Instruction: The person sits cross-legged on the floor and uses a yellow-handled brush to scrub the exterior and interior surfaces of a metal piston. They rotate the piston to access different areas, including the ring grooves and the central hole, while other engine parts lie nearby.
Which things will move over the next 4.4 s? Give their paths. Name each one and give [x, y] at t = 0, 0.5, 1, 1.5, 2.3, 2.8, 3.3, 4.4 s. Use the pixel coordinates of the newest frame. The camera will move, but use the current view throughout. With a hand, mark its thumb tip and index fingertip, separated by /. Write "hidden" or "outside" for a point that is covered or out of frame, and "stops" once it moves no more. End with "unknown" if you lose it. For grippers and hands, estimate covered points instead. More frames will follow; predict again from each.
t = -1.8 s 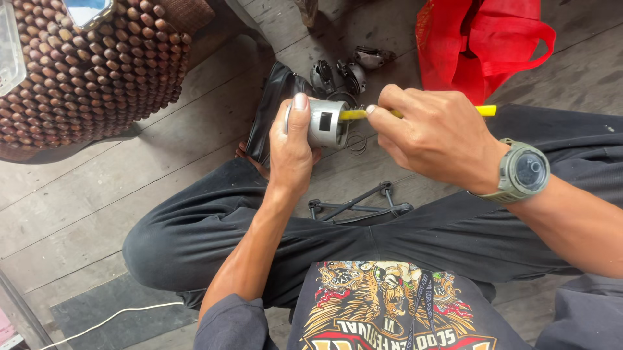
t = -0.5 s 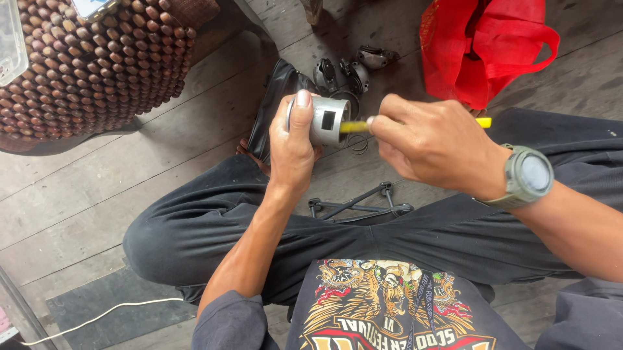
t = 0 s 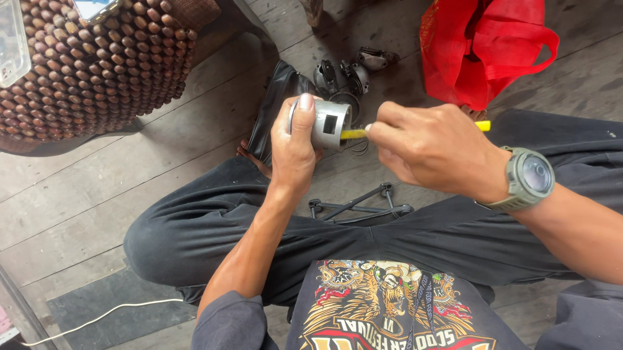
yellow-handled brush: [410, 130] [412, 127] [413, 121] [411, 122] [406, 133] [412, 124] [411, 121] [413, 117]
left hand: [307, 100]/[322, 109] [309, 101]/[323, 109] [306, 99]/[322, 109] [304, 100]/[321, 108] [314, 105]/[321, 102] [313, 107]/[320, 99] stops
right hand: [384, 142]/[390, 141] [384, 132]/[391, 134] [386, 126]/[385, 125] [383, 126]/[380, 123] [380, 141]/[385, 141] [380, 128]/[378, 121] [387, 119]/[378, 120] [382, 119]/[378, 112]

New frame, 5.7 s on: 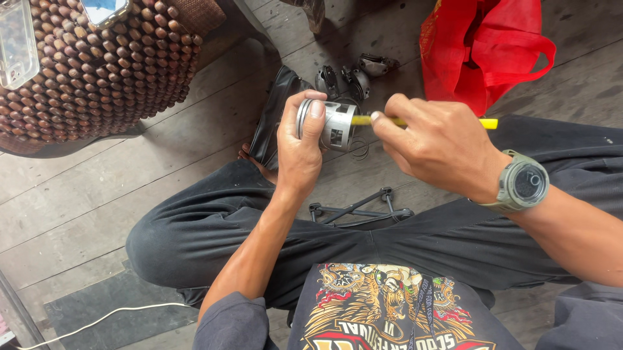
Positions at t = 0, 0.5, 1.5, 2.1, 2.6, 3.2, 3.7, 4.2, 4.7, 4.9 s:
yellow-handled brush: [417, 122] [417, 120] [408, 131] [417, 121] [413, 126] [416, 123] [414, 126] [409, 134] stops
left hand: [319, 105]/[326, 101] [317, 104]/[327, 96] [315, 103]/[324, 93] [317, 104]/[327, 95] [315, 102]/[326, 92] [316, 106]/[324, 93] [314, 103]/[324, 89] [313, 106]/[319, 90] [310, 108]/[314, 85] [312, 111]/[314, 85]
right hand: [383, 125]/[384, 123] [386, 124]/[385, 122] [384, 137]/[386, 136] [390, 127]/[387, 125] [388, 131]/[385, 125] [389, 123]/[387, 120] [387, 129]/[383, 121] [380, 141]/[380, 137] [384, 134]/[377, 125] [385, 139]/[387, 136]

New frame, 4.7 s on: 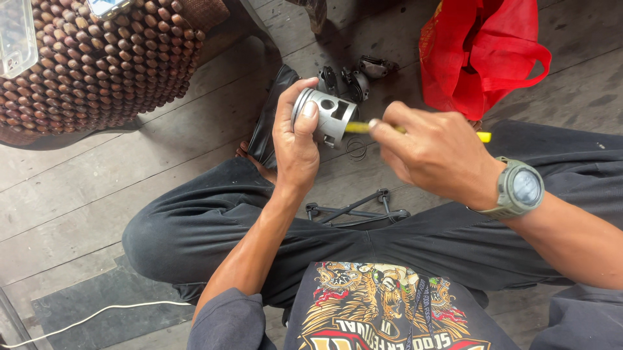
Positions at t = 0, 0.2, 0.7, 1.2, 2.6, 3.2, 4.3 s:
left hand: [313, 107]/[317, 85] [316, 110]/[317, 85] [322, 106]/[319, 91] [321, 103]/[322, 91] [319, 102]/[322, 89] [318, 103]/[320, 87] [324, 103]/[329, 95]
right hand: [385, 136]/[379, 126] [386, 140]/[388, 138] [384, 131]/[382, 125] [385, 126]/[383, 121] [385, 129]/[384, 123] [384, 131]/[383, 121] [381, 140]/[383, 137]

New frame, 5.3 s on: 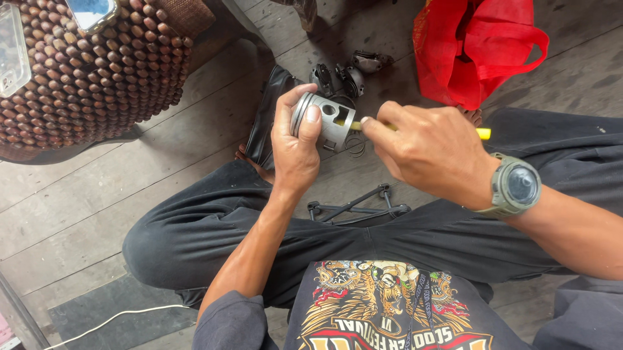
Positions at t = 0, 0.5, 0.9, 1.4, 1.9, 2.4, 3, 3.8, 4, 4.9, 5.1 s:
silver metal piston: [323, 122] [319, 121] [316, 120] [314, 119] [315, 118] [313, 117] [312, 118] [314, 118] [315, 119] [310, 115] [310, 115]
yellow-handled brush: [411, 129] [403, 140] [405, 138] [401, 147] [400, 142] [397, 142] [399, 139] [397, 148] [396, 150] [395, 151] [397, 142]
left hand: [316, 110]/[315, 89] [308, 111]/[312, 88] [304, 114]/[307, 85] [310, 104]/[306, 86] [306, 104]/[305, 86] [304, 105]/[302, 84] [303, 104]/[300, 84] [303, 104]/[302, 85] [305, 105]/[303, 86] [300, 106]/[297, 80] [299, 107]/[299, 81]
right hand: [375, 141]/[378, 136] [373, 148]/[369, 138] [373, 143]/[369, 131] [375, 148]/[381, 146] [372, 141]/[369, 130] [369, 139]/[367, 127] [375, 132]/[379, 129] [371, 144]/[370, 141] [371, 151]/[370, 146] [365, 146]/[369, 145] [369, 137]/[374, 136]

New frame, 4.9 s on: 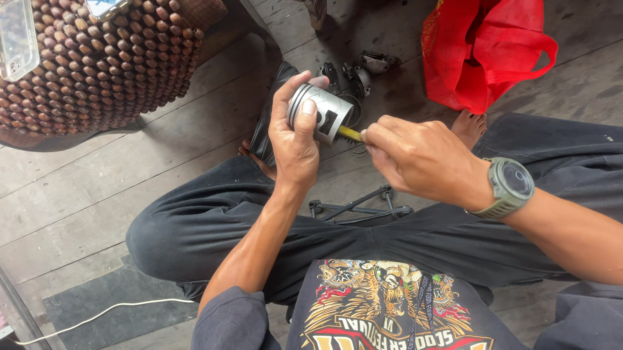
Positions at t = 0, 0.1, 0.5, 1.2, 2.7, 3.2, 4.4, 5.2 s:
silver metal piston: [320, 113] [320, 113] [322, 117] [323, 117] [321, 117] [317, 114] [328, 132] [329, 132]
yellow-handled brush: [403, 152] [405, 143] [404, 156] [403, 157] [400, 167] [431, 95] [417, 98] [406, 115]
left hand: [311, 103]/[309, 78] [311, 104]/[310, 79] [311, 99]/[312, 85] [308, 98]/[314, 80] [303, 99]/[307, 79] [293, 104]/[305, 78] [326, 110]/[331, 96] [328, 110]/[331, 98]
right hand: [373, 146]/[378, 145] [378, 137]/[383, 136] [372, 148]/[376, 144] [373, 146]/[379, 143] [363, 155]/[375, 161] [398, 110]/[398, 103] [379, 126]/[389, 128] [366, 147]/[380, 146]

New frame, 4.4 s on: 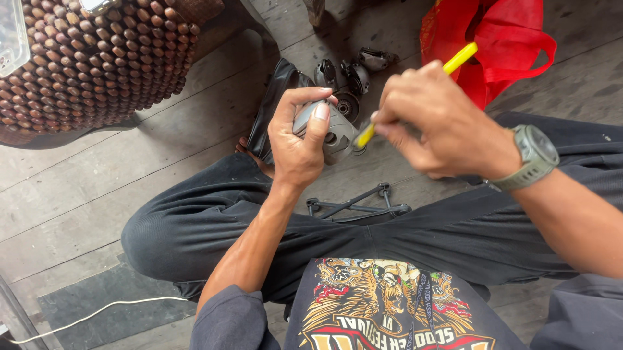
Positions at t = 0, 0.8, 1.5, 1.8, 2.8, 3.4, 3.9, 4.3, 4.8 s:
yellow-handled brush: [416, 96] [404, 113] [423, 96] [424, 93] [422, 95] [423, 93] [403, 115] [418, 101] [451, 71]
right hand: [377, 124]/[388, 127] [365, 146]/[378, 144] [376, 123]/[391, 128] [380, 119]/[391, 122] [379, 121]/[392, 124] [379, 117]/[392, 123] [360, 140]/[377, 147] [371, 127]/[386, 130] [404, 96]/[415, 94]

